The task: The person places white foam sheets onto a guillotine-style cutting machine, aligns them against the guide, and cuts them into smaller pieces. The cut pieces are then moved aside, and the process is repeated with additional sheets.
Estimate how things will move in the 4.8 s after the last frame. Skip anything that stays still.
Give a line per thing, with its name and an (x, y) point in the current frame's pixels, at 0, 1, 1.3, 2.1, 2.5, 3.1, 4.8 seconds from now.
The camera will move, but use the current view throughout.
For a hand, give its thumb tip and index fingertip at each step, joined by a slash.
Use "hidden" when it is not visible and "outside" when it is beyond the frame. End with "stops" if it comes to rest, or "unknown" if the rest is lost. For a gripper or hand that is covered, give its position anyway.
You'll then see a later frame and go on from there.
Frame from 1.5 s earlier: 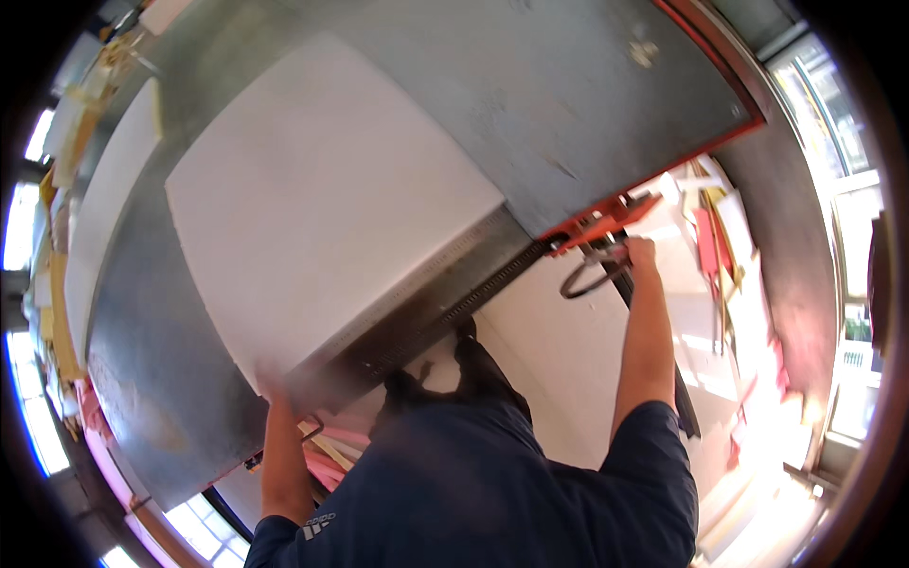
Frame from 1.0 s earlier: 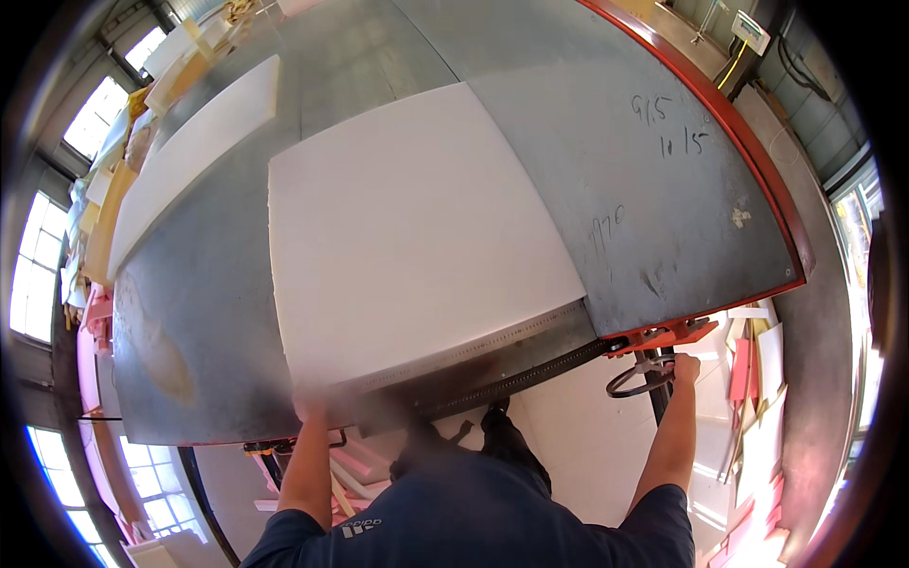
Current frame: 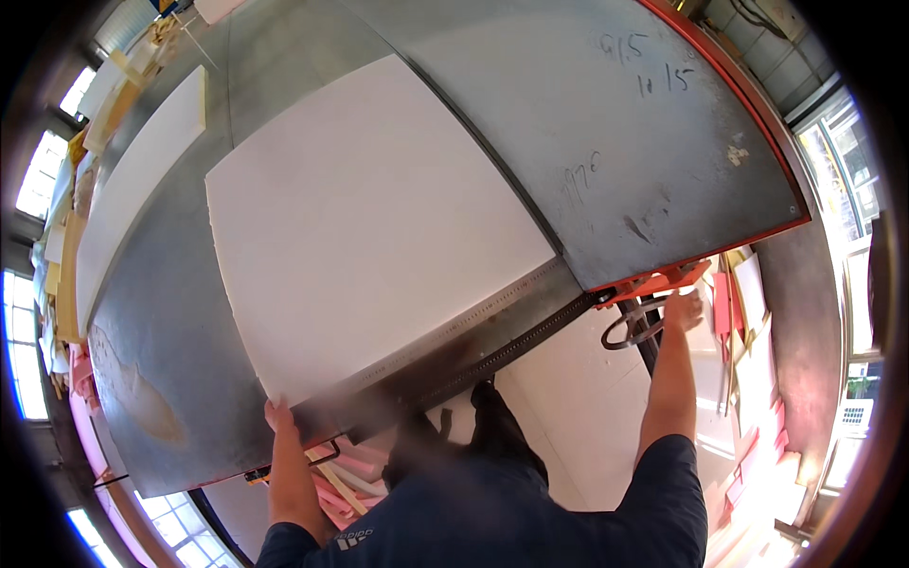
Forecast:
large white foam sheet: (366, 224) (385, 215) (381, 220) (383, 214) (386, 217) (391, 216) (243, 40)
metal handwheel: (638, 324) (653, 303) stops
gray guide fence with red frame: (625, 142) (640, 144) (640, 144) (647, 139) (606, 112) stops
left hand: (281, 395)/(273, 393) (288, 385)/(282, 377) (288, 388)/(283, 379) (284, 383)/(278, 372) (282, 367)/(277, 353) (288, 362)/(285, 350) (156, 370)/(150, 355)
right hand: (676, 290)/(691, 293) (507, 267)/(503, 282) (613, 296)/(629, 289) (684, 283)/(695, 288) (501, 269)/(503, 290) (516, 265)/(514, 280) (603, 58)/(606, 56)

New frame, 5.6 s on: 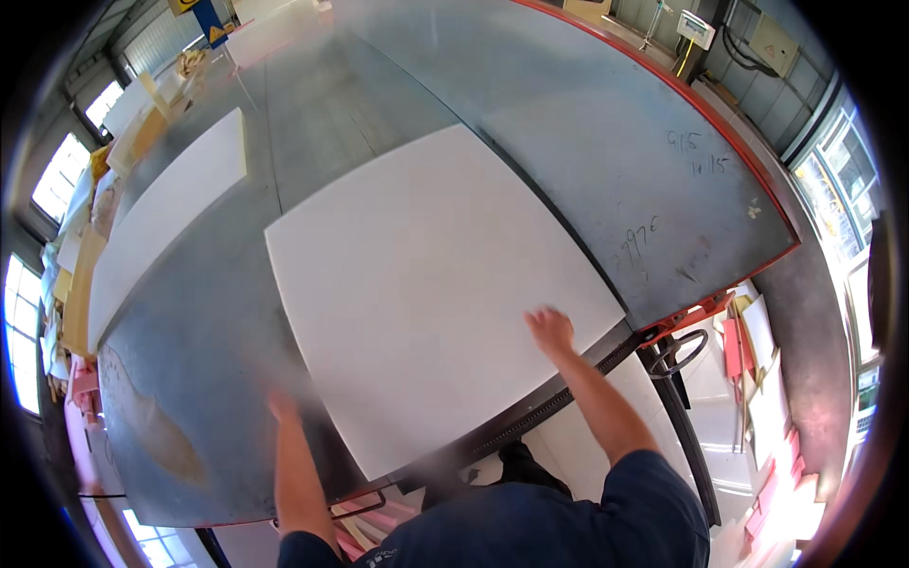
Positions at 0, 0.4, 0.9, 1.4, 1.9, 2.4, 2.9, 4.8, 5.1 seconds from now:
large white foam sheet: (433, 291) (455, 289) (458, 277) (461, 280) (460, 281) (436, 282) (431, 284) (461, 277) (469, 265)
metal handwheel: (677, 354) (677, 354) (677, 354) (677, 354) (677, 354) (677, 354) (677, 354) (688, 367) (709, 366)
gray guide fence with red frame: (625, 163) (625, 163) (625, 163) (625, 163) (625, 163) (625, 163) (625, 163) (689, 218) (682, 186)
left hand: (292, 372)/(290, 385) (347, 411)/(351, 409) (327, 379)/(338, 374) (330, 382)/(342, 378) (332, 384)/(344, 381) (345, 404)/(347, 400) (365, 413)/(368, 409) (334, 413)/(342, 414) (337, 409)/(343, 409)
right hand: (537, 314)/(548, 316) (571, 356)/(565, 372) (550, 338)/(544, 351) (555, 341)/(549, 354) (557, 343)/(551, 355) (534, 340)/(545, 334) (491, 364)/(498, 336) (717, 346)/(709, 358) (720, 357)/(721, 361)

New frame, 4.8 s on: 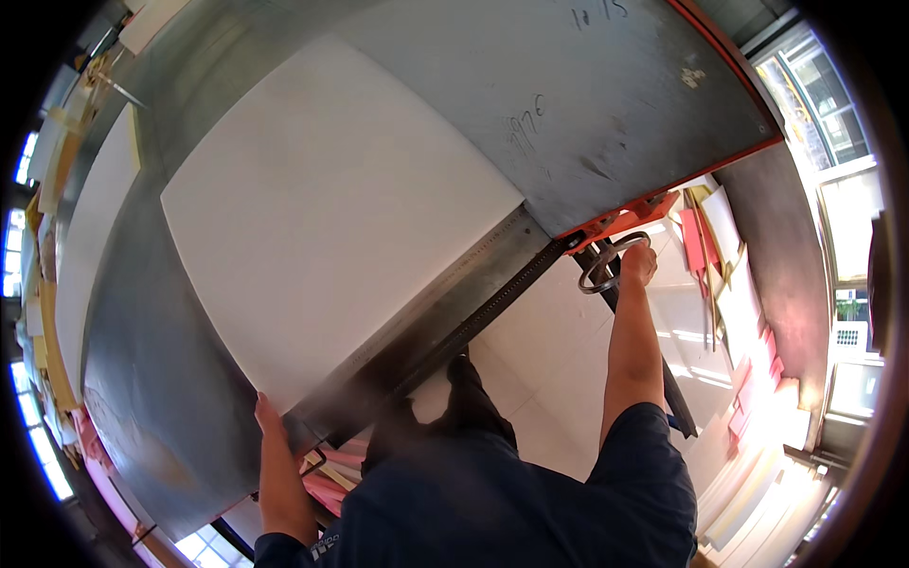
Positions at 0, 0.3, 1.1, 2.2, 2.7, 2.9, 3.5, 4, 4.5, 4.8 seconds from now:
large white foam sheet: (330, 216) (338, 198) (274, 226) (262, 225) (263, 236) (263, 234) (277, 225) (283, 224) stops
metal handwheel: (614, 263) (642, 258) (622, 256) stops
gray guide fence with red frame: (582, 92) (581, 57) (565, 42) stops
gray sliding machine table: (156, 348) (156, 348) (156, 348) (152, 363) (154, 369) (156, 368) (144, 344) (139, 340) (139, 344) (143, 347)
left hand: (258, 393)/(268, 390) (261, 387)/(268, 383) (271, 382)/(277, 377) (246, 349)/(234, 336) (244, 350)/(233, 336) (243, 349)/(231, 335) (240, 351)/(229, 335) (240, 347)/(229, 332) (237, 340)/(228, 325) (231, 335)/(223, 319)
right hand: (646, 238)/(638, 251) (654, 247)/(657, 250) (347, 315)/(348, 281) (352, 324)/(349, 288) stops

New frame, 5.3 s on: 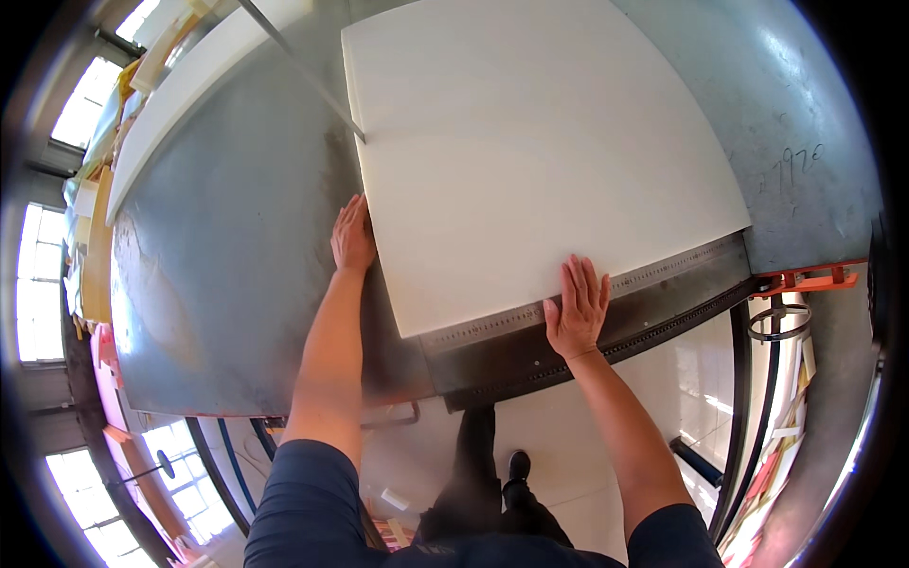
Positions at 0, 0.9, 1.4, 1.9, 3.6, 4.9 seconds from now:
large white foam sheet: (540, 142) (559, 179) (565, 180) (546, 165) (519, 138) (531, 115)
thin white foam strip: hidden (380, 213) (380, 213) (380, 213) (207, 342) hidden
gray sliding machine table: (249, 220) (258, 250) (254, 257) (257, 268) (228, 275) (195, 124)
left hand: (364, 216)/(365, 195) (415, 413)/(404, 397) (411, 402)/(403, 387) (418, 407)/(410, 394) (256, 487)/(250, 483) (424, 286)/(397, 275)
right hand: (551, 299)/(566, 266) (546, 288)/(565, 262) (545, 279)/(567, 249) (546, 279)/(566, 251) (557, 300)/(573, 261) (581, 302)/(590, 251)

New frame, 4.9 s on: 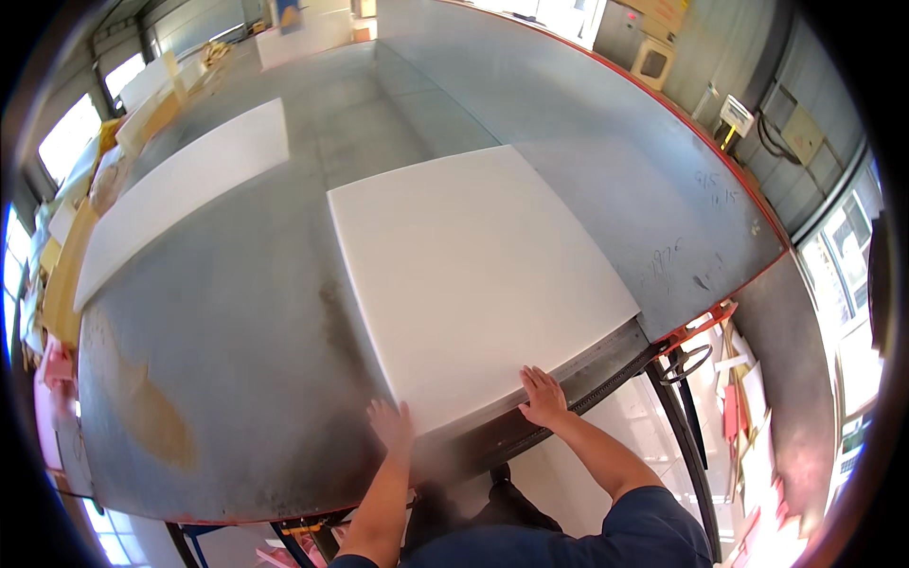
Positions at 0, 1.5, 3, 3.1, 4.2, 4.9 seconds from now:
large white foam sheet: (476, 277) (440, 296) (430, 286) (430, 288) (451, 274) (451, 274)
metal handwheel: (685, 364) (685, 364) (685, 364) (685, 364) (674, 376) (661, 388)
gray guide fence with red frame: (625, 156) (625, 156) (625, 156) (625, 156) (680, 244) (670, 253)
left hand: (403, 406)/(380, 399) (382, 437)/(377, 439) (323, 413)/(322, 411) (314, 422)/(309, 422) (541, 376)/(531, 359) (612, 381)/(608, 367)
right hand: (520, 404)/(522, 370) (578, 363)/(567, 363) (522, 378)/(526, 387) (549, 382)/(555, 385) (689, 361)/(688, 369) (682, 362)/(683, 374)

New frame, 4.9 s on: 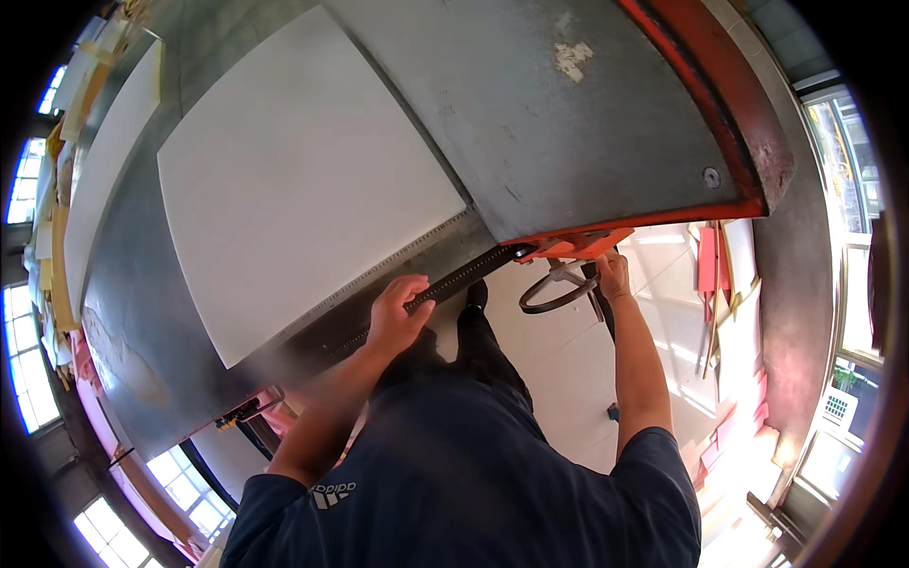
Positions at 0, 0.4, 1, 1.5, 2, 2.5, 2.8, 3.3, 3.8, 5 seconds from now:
large white foam sheet: (295, 185) (295, 185) (295, 185) (295, 185) (295, 185) (295, 185) (291, 185) (294, 185) (287, 184) (270, 185)
gray guide fence with red frame: (547, 106) (540, 111) (529, 123) (491, 139) (497, 79) (490, 65) stops
left hand: (429, 302)/(424, 283) (434, 295)/(429, 275) (454, 300)/(448, 283) (421, 316)/(412, 301) (327, 342)/(314, 333) (218, 335)/(217, 335) (216, 313)/(222, 309) (210, 306)/(219, 300) (216, 313)/(222, 307) (238, 332)/(234, 324)
right hand: (597, 255)/(600, 270) (593, 257)/(598, 270) (615, 236)/(606, 244) (608, 223)/(600, 229) (617, 218)/(607, 220) (443, 258)/(438, 281) (398, 244)/(396, 263) (394, 242)/(390, 259) (403, 240)/(399, 260) (341, 266)/(349, 235)

